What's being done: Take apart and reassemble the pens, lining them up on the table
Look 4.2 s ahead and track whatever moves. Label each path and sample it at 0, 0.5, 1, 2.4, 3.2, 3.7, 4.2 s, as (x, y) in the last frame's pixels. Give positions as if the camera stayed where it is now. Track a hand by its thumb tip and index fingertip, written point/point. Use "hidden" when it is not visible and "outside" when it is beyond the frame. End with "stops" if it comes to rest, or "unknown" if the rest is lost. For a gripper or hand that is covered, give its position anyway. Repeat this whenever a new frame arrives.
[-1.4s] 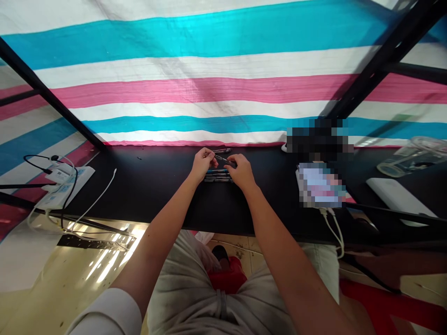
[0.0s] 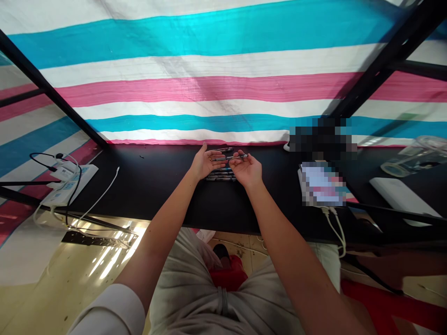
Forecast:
clear pen with dark grip: (230, 158) (231, 157) (231, 157) (231, 156) (218, 166) stops
left hand: (205, 139)/(220, 153) (208, 138)/(222, 155) (208, 139)/(221, 154) (221, 150)/(221, 155) (211, 166)/(213, 166) (210, 157)/(211, 158) (210, 152)/(213, 155)
right hand: (247, 151)/(241, 152) (251, 153)/(243, 151) (250, 153)/(244, 149) (248, 153)/(243, 149) (230, 165)/(226, 164) stops

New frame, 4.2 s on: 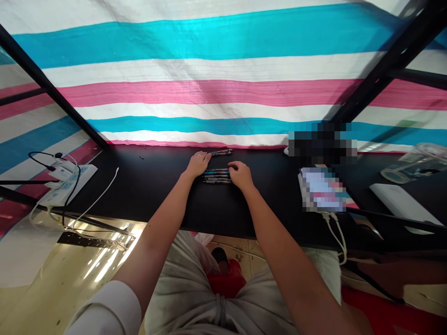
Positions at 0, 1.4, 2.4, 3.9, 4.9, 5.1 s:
left hand: (210, 155)/(213, 157) (210, 160)/(212, 159) (207, 157)/(209, 157) (206, 141)/(217, 149) (216, 151)/(216, 147) (217, 149)/(215, 149)

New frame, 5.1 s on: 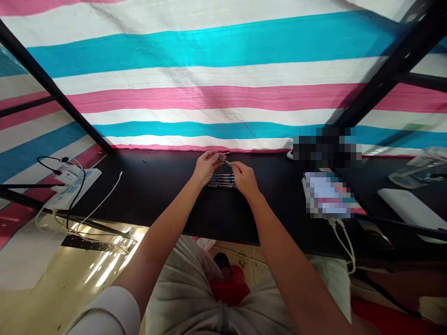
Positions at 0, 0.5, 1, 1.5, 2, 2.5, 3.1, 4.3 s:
left hand: (220, 153)/(218, 153) (221, 155)/(219, 155) (222, 153)/(216, 159) (223, 153)/(215, 159) (218, 151)/(213, 158) (207, 146)/(203, 152) (207, 146)/(203, 153) (206, 146)/(206, 151)
right hand: (233, 166)/(227, 166) (234, 172)/(231, 170) (234, 170)/(230, 170) (233, 169)/(229, 170) (231, 170)/(232, 170) (233, 169)/(235, 170) (232, 169)/(234, 170) (230, 169)/(232, 177)

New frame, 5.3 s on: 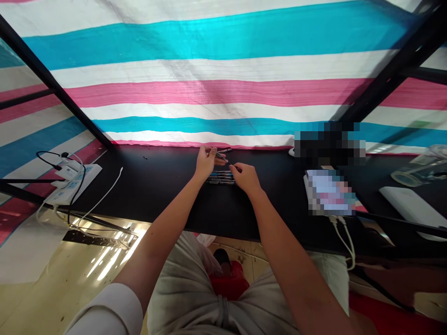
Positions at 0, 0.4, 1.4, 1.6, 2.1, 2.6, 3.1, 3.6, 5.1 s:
left hand: (217, 144)/(212, 150) (226, 151)/(220, 156) (226, 155)/(222, 157) (227, 157)/(225, 154) (225, 160)/(226, 159) (225, 156)/(222, 161) (227, 157)/(223, 160) (227, 158)/(224, 160) (218, 144)/(226, 156)
right hand: (230, 166)/(232, 173) (229, 168)/(230, 167) (232, 166)/(228, 166) (233, 165)/(229, 166) (233, 165)/(229, 165) (233, 167)/(232, 166) (231, 166)/(230, 166) (233, 165)/(229, 166) (255, 155)/(248, 152)

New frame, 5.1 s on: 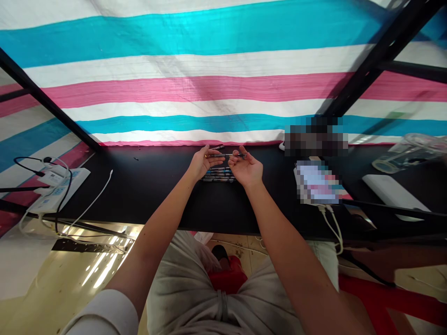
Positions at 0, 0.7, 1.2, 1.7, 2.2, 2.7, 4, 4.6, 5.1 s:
clear pen with dark grip: (226, 155) (225, 156) (226, 157) (226, 156) (226, 158) (222, 158) (217, 165) stops
left hand: (209, 141)/(218, 153) (202, 139)/(219, 155) (203, 140)/(219, 154) (207, 145)/(218, 153) (209, 145)/(219, 154) (220, 159)/(219, 156) (206, 153)/(208, 155) (204, 155)/(207, 154) (205, 144)/(204, 144)
right hand: (246, 151)/(239, 148) (248, 153)/(238, 148) (248, 152)/(239, 149) (248, 154)/(242, 148) (247, 154)/(241, 150) (234, 153)/(235, 155) (232, 164)/(229, 162) (235, 161)/(231, 160) (233, 154)/(235, 150)

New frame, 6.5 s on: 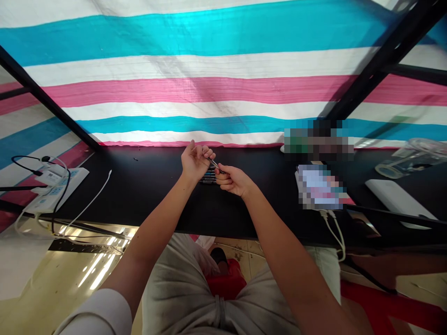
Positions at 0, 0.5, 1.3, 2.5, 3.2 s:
left hand: (190, 136)/(195, 159) (191, 137)/(191, 157) (189, 137)/(192, 158) (215, 146)/(212, 148) (217, 149)/(212, 153)
right hand: (217, 164)/(218, 172) (216, 170)/(215, 172) (212, 173)/(211, 178) (225, 164)/(220, 159) (226, 164)/(224, 158)

